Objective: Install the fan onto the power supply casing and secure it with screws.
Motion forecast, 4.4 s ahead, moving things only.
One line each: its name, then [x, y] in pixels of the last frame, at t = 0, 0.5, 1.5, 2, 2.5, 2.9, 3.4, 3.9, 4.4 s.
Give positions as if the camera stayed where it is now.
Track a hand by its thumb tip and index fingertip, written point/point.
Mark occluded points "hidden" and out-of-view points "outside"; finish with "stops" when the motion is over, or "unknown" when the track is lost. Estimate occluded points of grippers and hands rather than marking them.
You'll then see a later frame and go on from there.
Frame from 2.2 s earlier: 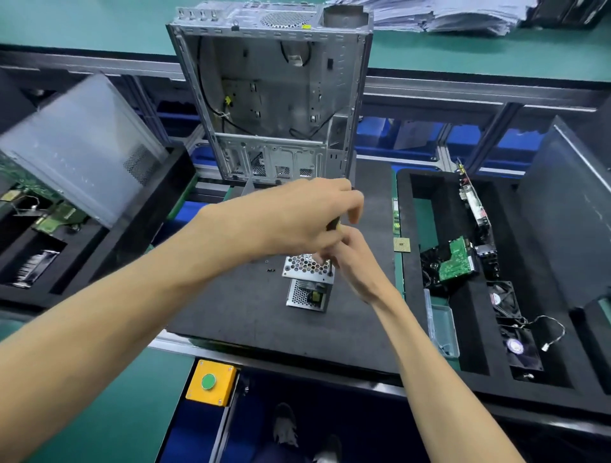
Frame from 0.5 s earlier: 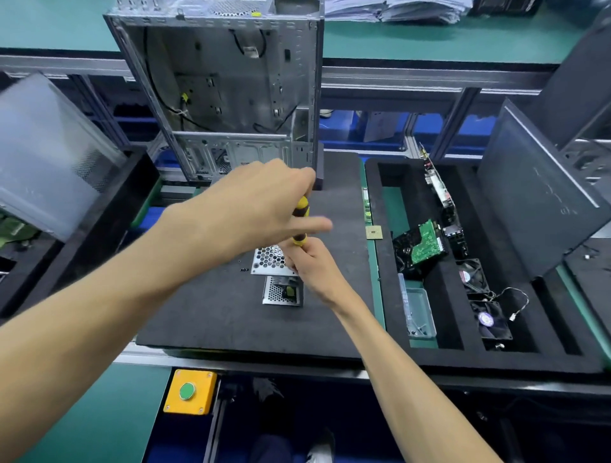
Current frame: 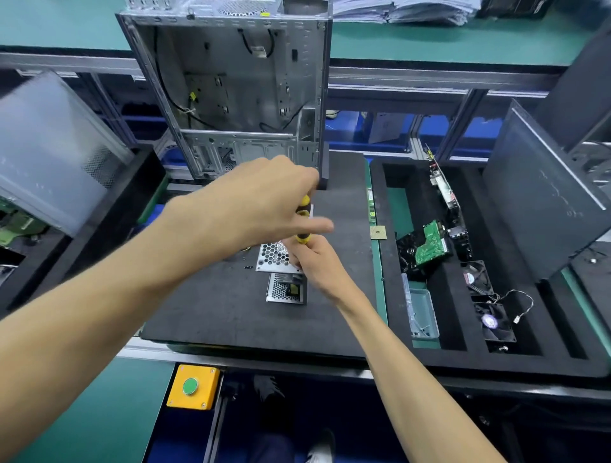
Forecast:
left hand: [321, 219]/[303, 206] [322, 215]/[302, 204] [317, 215]/[286, 210] [313, 218]/[315, 218] [325, 226]/[307, 214] [315, 215]/[298, 213] [316, 221]/[318, 217] [312, 215]/[305, 218] [315, 214]/[292, 219]
right hand: [281, 233]/[308, 255] [283, 234]/[310, 254] [286, 232]/[285, 235] [293, 235]/[292, 232] [294, 237]/[293, 247] [291, 236]/[291, 243] [294, 237]/[289, 238] [292, 236]/[291, 240] [284, 242]/[284, 245]

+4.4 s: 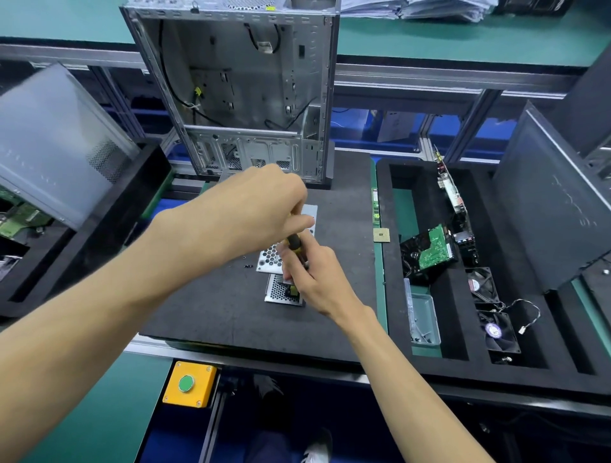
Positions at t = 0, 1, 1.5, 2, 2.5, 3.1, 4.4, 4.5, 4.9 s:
yellow and black screwdriver: [297, 245] [299, 244] [309, 230] [307, 231] [310, 224] [320, 218] [304, 224] [312, 227] [313, 204]
power supply unit with fan and cables: [279, 268] [279, 268] [279, 268] [279, 268] [279, 268] [288, 256] stops
left hand: [314, 217]/[290, 221] [310, 217]/[295, 217] [311, 222]/[316, 220] [326, 213]/[309, 203] [320, 220]/[321, 218] [274, 250]/[276, 261] [283, 261]/[284, 262] stops
right hand: [281, 244]/[281, 247] [284, 242]/[283, 247] [295, 233]/[290, 235] [303, 230]/[297, 226] [296, 240]/[296, 234] [305, 227]/[306, 229] [297, 239]/[300, 236] [294, 241]/[317, 237] [298, 217]/[306, 219]

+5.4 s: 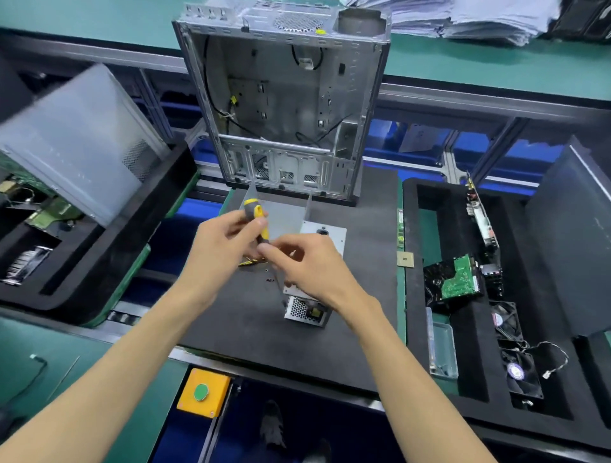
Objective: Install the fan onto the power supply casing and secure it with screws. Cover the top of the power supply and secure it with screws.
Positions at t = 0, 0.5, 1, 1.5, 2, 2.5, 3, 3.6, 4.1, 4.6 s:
yellow and black screwdriver: [262, 232] [250, 313] [259, 307] stops
power supply unit with fan and cables: [311, 286] [310, 272] [349, 292] [365, 300] [361, 289] [356, 309] stops
grey U-shaped metal cover: [282, 216] [282, 216] [282, 216] [282, 216] [282, 216] [282, 216] [273, 219] [276, 196] [341, 232] [334, 231]
left hand: [262, 218]/[268, 223] [270, 297]/[246, 293] [293, 252]/[301, 237] [309, 253]/[320, 245] [326, 273]/[329, 250] [309, 257]/[310, 253] [251, 215]/[241, 212] [237, 185]/[254, 196] [322, 264]/[321, 221] [307, 235]/[289, 199]
right hand: [263, 243]/[264, 256] [292, 254]/[330, 221] [372, 263]/[392, 245] [399, 277]/[405, 266] [395, 264]/[403, 254] [388, 230]/[392, 227] [302, 215]/[310, 213] [310, 212]/[308, 208] unknown

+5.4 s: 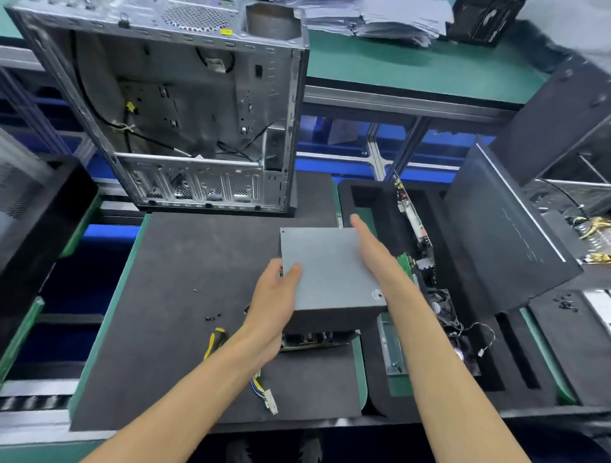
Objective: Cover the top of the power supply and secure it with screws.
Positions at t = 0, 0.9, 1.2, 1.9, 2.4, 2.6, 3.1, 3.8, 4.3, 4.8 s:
power supply unit with fan and cables: [320, 338] [320, 338] [313, 313] [307, 314] [277, 277] [258, 263] [270, 268] [265, 272] stops
grey U-shaped metal cover: [330, 270] [315, 299] [315, 299] [310, 315] [277, 278] [258, 263] [268, 268] stops
left hand: [295, 265]/[302, 268] [291, 297]/[264, 287] [290, 300]/[297, 295] [245, 321]/[247, 329] [209, 261]/[206, 269] [189, 250]/[185, 260] [192, 275]/[184, 287] [240, 233]/[247, 228] [242, 240]/[247, 231] [259, 253]/[247, 229]
right hand: [351, 216]/[341, 237] [332, 263]/[354, 268] [334, 264]/[336, 294] [319, 281]/[326, 269] [296, 250]/[301, 244] [272, 241]/[303, 221] [273, 279]/[309, 241] [301, 252]/[300, 239] [298, 257]/[299, 238] [303, 249]/[297, 244]

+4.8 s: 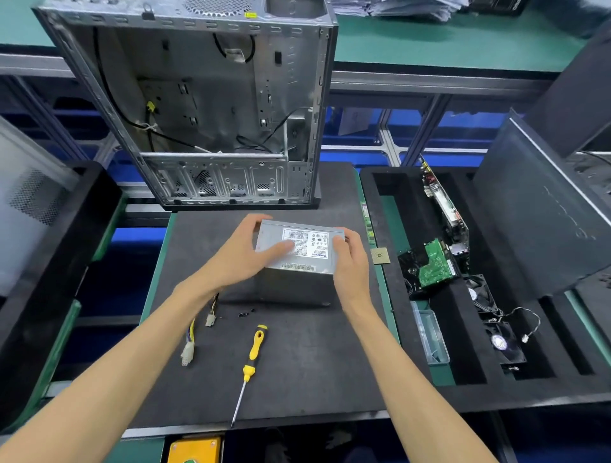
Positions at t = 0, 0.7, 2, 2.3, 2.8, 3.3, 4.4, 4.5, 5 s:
power supply unit with fan and cables: [298, 263] [294, 253] [326, 256] [318, 269] [316, 287] [316, 285] [324, 287] [323, 288] [314, 285]
grey U-shaped metal cover: [298, 260] [294, 250] [325, 255] [317, 265] [316, 281] [315, 280] [330, 283] [329, 283] [315, 279]
left hand: [293, 245]/[277, 221] [289, 275]/[282, 207] [272, 288]/[280, 271] [282, 227]/[281, 222] [293, 247]/[290, 231] [293, 246]/[294, 235] [343, 318]/[338, 261] [340, 315]/[339, 263] [309, 258]/[280, 236]
right hand: [336, 239]/[328, 234] [374, 251]/[351, 243] [345, 278]/[365, 218] [328, 295]/[347, 226] [330, 271]/[366, 229] [336, 260]/[343, 253] [359, 263]/[344, 254] [358, 262]/[341, 254] [355, 255]/[336, 251]

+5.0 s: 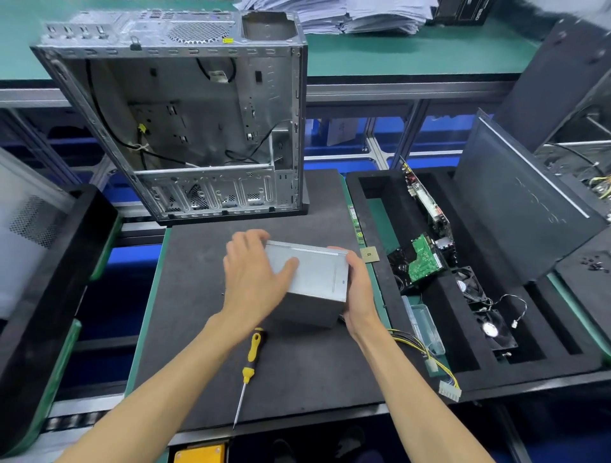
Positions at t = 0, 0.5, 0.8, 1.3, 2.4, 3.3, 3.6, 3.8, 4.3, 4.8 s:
left hand: [298, 257]/[269, 239] [286, 264]/[274, 262] [288, 262]/[272, 248] [312, 301]/[314, 244] [284, 247]/[283, 245] [282, 250]/[284, 243] [285, 250]/[283, 242] [284, 250]/[281, 242] [282, 247]/[281, 240] [286, 245]/[283, 240]
right hand: [342, 252]/[323, 251] [340, 253]/[322, 254] [339, 251]/[320, 251] [347, 246]/[320, 251] [332, 258]/[324, 257] [333, 255]/[323, 249] [330, 251]/[323, 250] [327, 257]/[323, 249] [326, 255]/[324, 249] [326, 252]/[325, 248]

